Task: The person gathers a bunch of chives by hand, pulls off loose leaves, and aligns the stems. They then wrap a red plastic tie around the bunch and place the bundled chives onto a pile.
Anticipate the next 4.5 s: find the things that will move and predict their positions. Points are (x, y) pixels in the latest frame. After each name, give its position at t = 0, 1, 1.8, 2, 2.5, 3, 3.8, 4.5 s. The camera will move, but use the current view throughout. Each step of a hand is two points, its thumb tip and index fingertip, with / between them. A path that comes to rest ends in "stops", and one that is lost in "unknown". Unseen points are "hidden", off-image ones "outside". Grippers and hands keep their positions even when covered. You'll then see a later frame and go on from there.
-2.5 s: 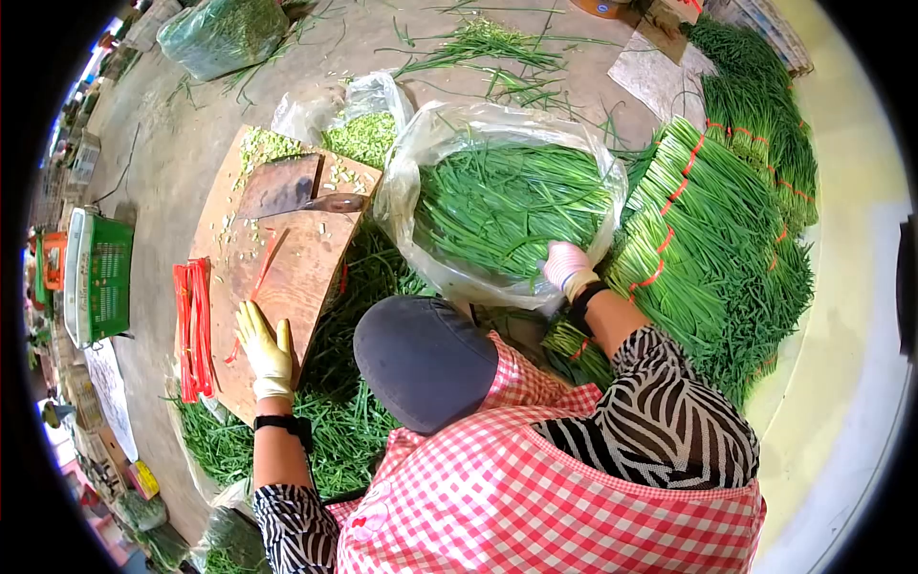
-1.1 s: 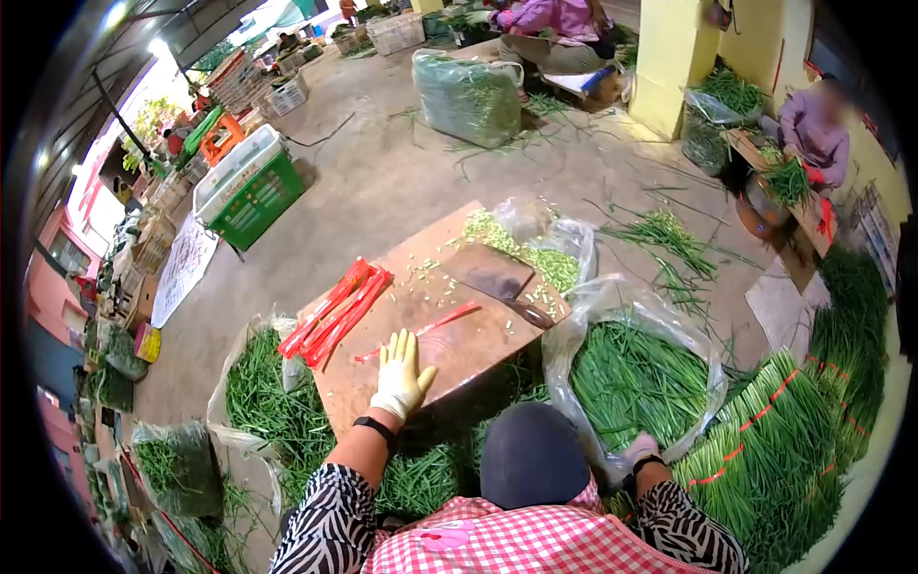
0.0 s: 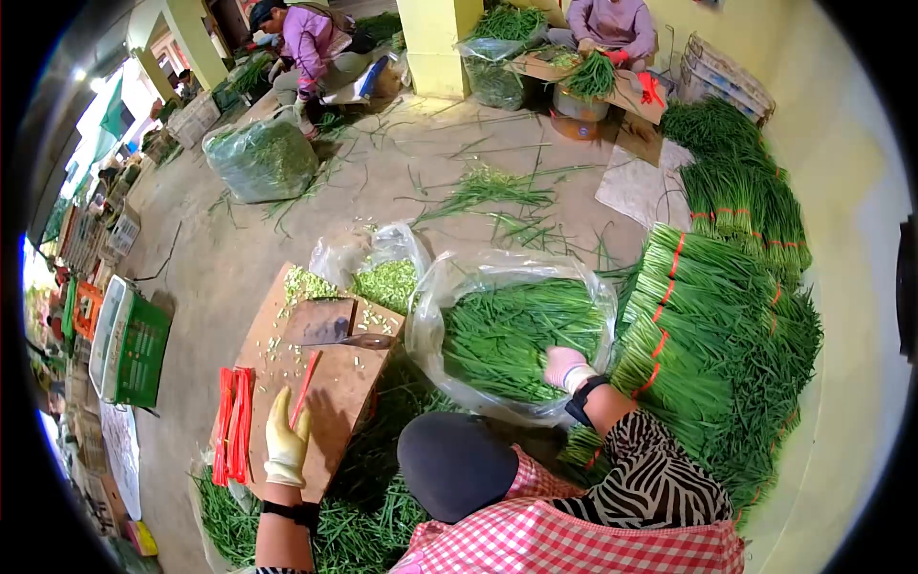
bunch of green chives: (519, 366) (520, 348) (487, 320) (420, 310) (293, 394) (292, 382) (308, 378) (294, 406)
left hand: (304, 413)/(287, 388) (515, 348)/(505, 296) (477, 295)/(475, 286) (386, 268)/(390, 262) (240, 352)/(247, 342) (259, 444)/(254, 432) (315, 484)/(327, 475) (365, 519)/(360, 505)
right hand: (549, 375)/(553, 359) (510, 327)/(506, 322) (556, 393)/(552, 390) (550, 393)/(537, 387) (310, 386)/(292, 357) (274, 369)/(268, 370) (285, 365)/(291, 343) (280, 411)/(278, 390)

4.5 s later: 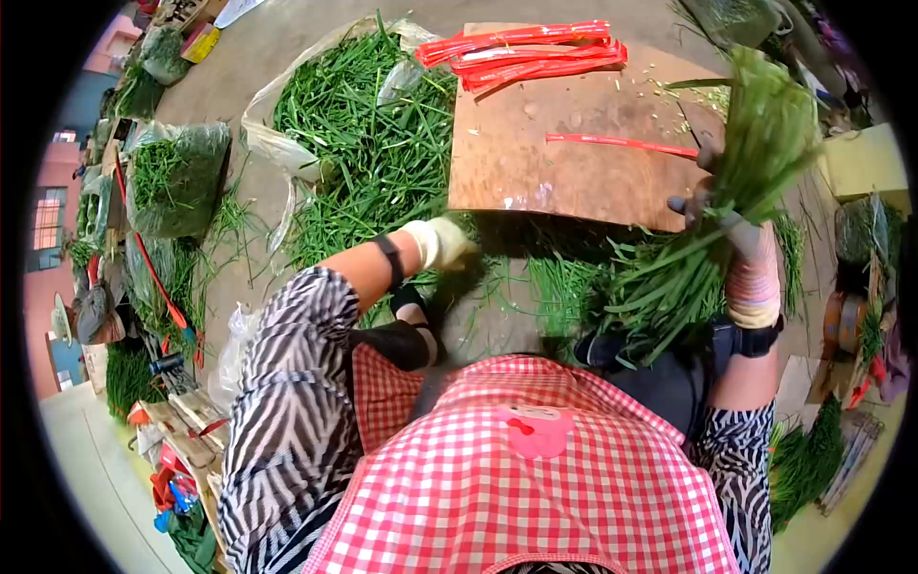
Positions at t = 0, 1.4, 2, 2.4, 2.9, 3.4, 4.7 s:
bunch of green chives: (717, 215) (542, 332) (396, 296) (534, 298) (505, 289) (447, 277) (472, 284)
left hand: (462, 274)/(470, 253) (534, 274)/(544, 300) (380, 260)/(401, 250) (553, 333)/(554, 243) (498, 377)/(532, 309) (450, 365)/(490, 274) (465, 353)/(499, 310)
right hand: (717, 200)/(702, 159) (514, 311)/(515, 314) (435, 327)/(437, 275) (527, 263)/(510, 221) (693, 146)/(626, 120) (595, 279)/(606, 225) (558, 232)/(561, 186)

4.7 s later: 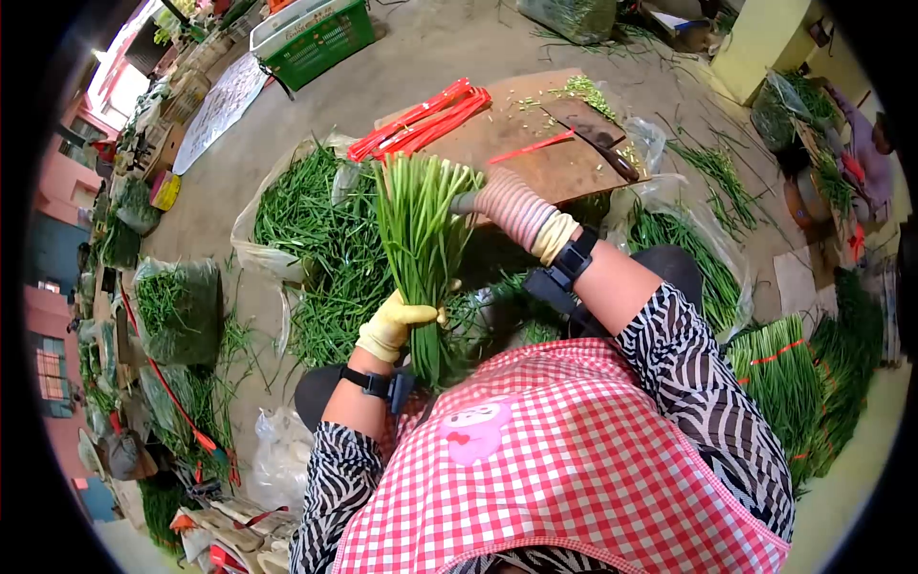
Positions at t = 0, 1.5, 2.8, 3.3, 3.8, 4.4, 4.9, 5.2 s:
bunch of green chives: (425, 265) (424, 264) (409, 261) (429, 264) (403, 267) (410, 270) (420, 270) (419, 272)
left hand: (436, 312)/(452, 283) (435, 313)/(453, 289) (422, 308)/(432, 281) (435, 318)/(447, 292) (409, 318)/(427, 293) (415, 323)/(433, 303) (425, 323)/(445, 304) (425, 324)/(445, 301)
right hand: (455, 202)/(451, 181) (486, 209)/(475, 191) (515, 194)/(516, 144) (469, 223)/(454, 176) (598, 157)/(598, 144) (498, 149)/(498, 144) (461, 224)/(454, 190) (458, 211)/(456, 196)

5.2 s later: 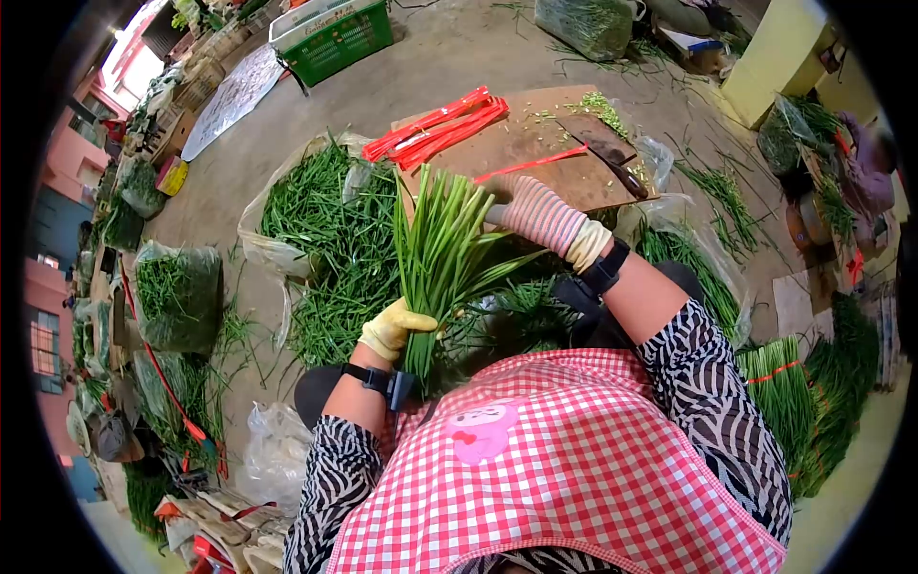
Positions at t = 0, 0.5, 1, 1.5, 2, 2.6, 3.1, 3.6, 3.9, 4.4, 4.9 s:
bunch of green chives: (433, 273) (432, 272) (436, 273) (357, 260) (393, 242) (469, 236) (438, 268) (416, 266) (433, 264) (440, 272) (445, 265)
left hand: (438, 324)/(457, 303) (434, 325)/(452, 304) (437, 327)/(454, 303) (363, 294)/(383, 274) (419, 260)/(416, 243) (425, 261)/(397, 232) (467, 314)/(480, 292) (439, 305)/(446, 270) (454, 305)/(457, 288) (449, 313)/(459, 288) (457, 308)/(463, 281)
right hand: (478, 214)/(476, 200) (498, 180)/(495, 189) (497, 193)/(509, 200) (582, 147)/(589, 159) (404, 215)/(394, 187) (459, 213)/(455, 219) (443, 212)/(437, 207) (546, 210)/(536, 186) (459, 214)/(444, 189) (503, 134)/(502, 130) (470, 214)/(471, 168)

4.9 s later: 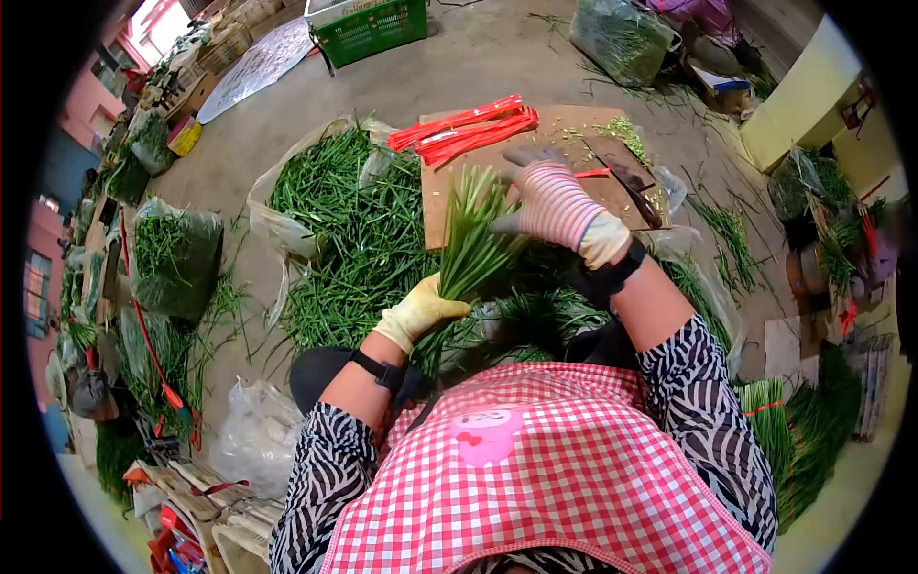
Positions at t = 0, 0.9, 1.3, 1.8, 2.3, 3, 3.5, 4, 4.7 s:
bunch of green chives: (463, 265) (468, 269) (465, 265) (458, 268) (460, 262) (464, 270) (464, 271) (479, 282) (473, 273)
left hand: (469, 310)/(478, 284) (468, 319)/(474, 302) (466, 310)/(474, 287) (463, 309)/(469, 292) (466, 306)/(473, 279) (464, 320)/(475, 300) (463, 315)/(472, 293) (467, 328)/(477, 306) (463, 314)/(473, 290)
right hand: (500, 219)/(506, 174) (553, 153)/(548, 144) (560, 201)/(549, 168) (655, 111)/(633, 112) (512, 217)/(514, 178) (522, 213)/(519, 199) (580, 215)/(568, 177) (558, 258)/(540, 242) (563, 227)/(557, 207)

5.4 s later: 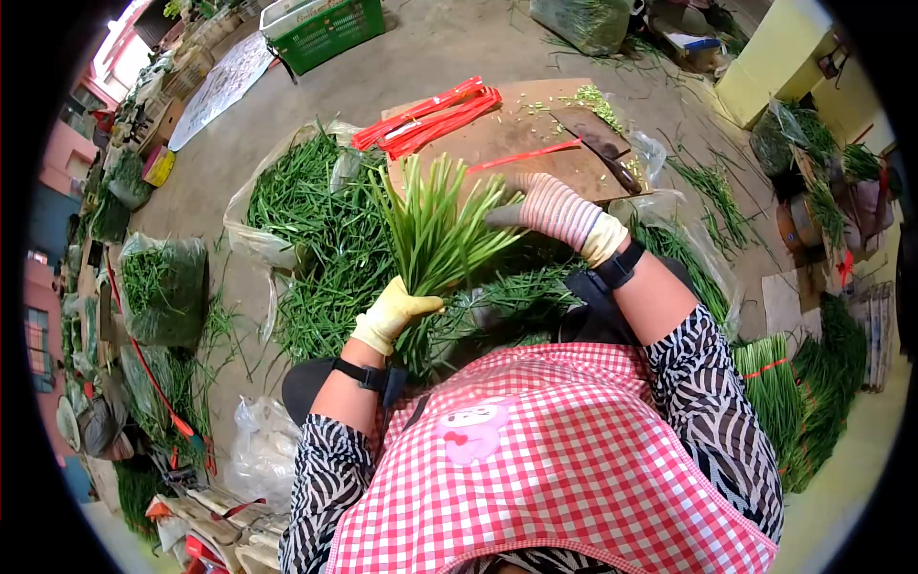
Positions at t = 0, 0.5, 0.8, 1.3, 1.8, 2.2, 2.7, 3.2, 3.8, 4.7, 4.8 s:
bunch of green chives: (430, 261) (424, 261) (432, 269) (419, 256) (418, 248) (422, 255) (424, 260) (432, 235) (480, 227) (410, 250) (403, 258)
left hand: (443, 303)/(452, 275) (439, 301)/(446, 270) (438, 320)/(453, 291) (437, 298)/(443, 269) (437, 283)/(437, 257) (445, 291)/(449, 264) (439, 298)/(449, 270) (453, 263)/(444, 226) (428, 246)/(404, 203) (386, 205)/(386, 188) (349, 210)/(346, 200)
right hand: (491, 217)/(488, 199) (576, 139)/(561, 134) (539, 200)/(524, 191) (546, 181)/(535, 180) (455, 265)/(464, 259) (438, 210)/(432, 202) (541, 139)/(535, 135) (456, 240)/(446, 210) (459, 208)/(454, 212) (426, 276)/(426, 216) (435, 285)/(427, 234)

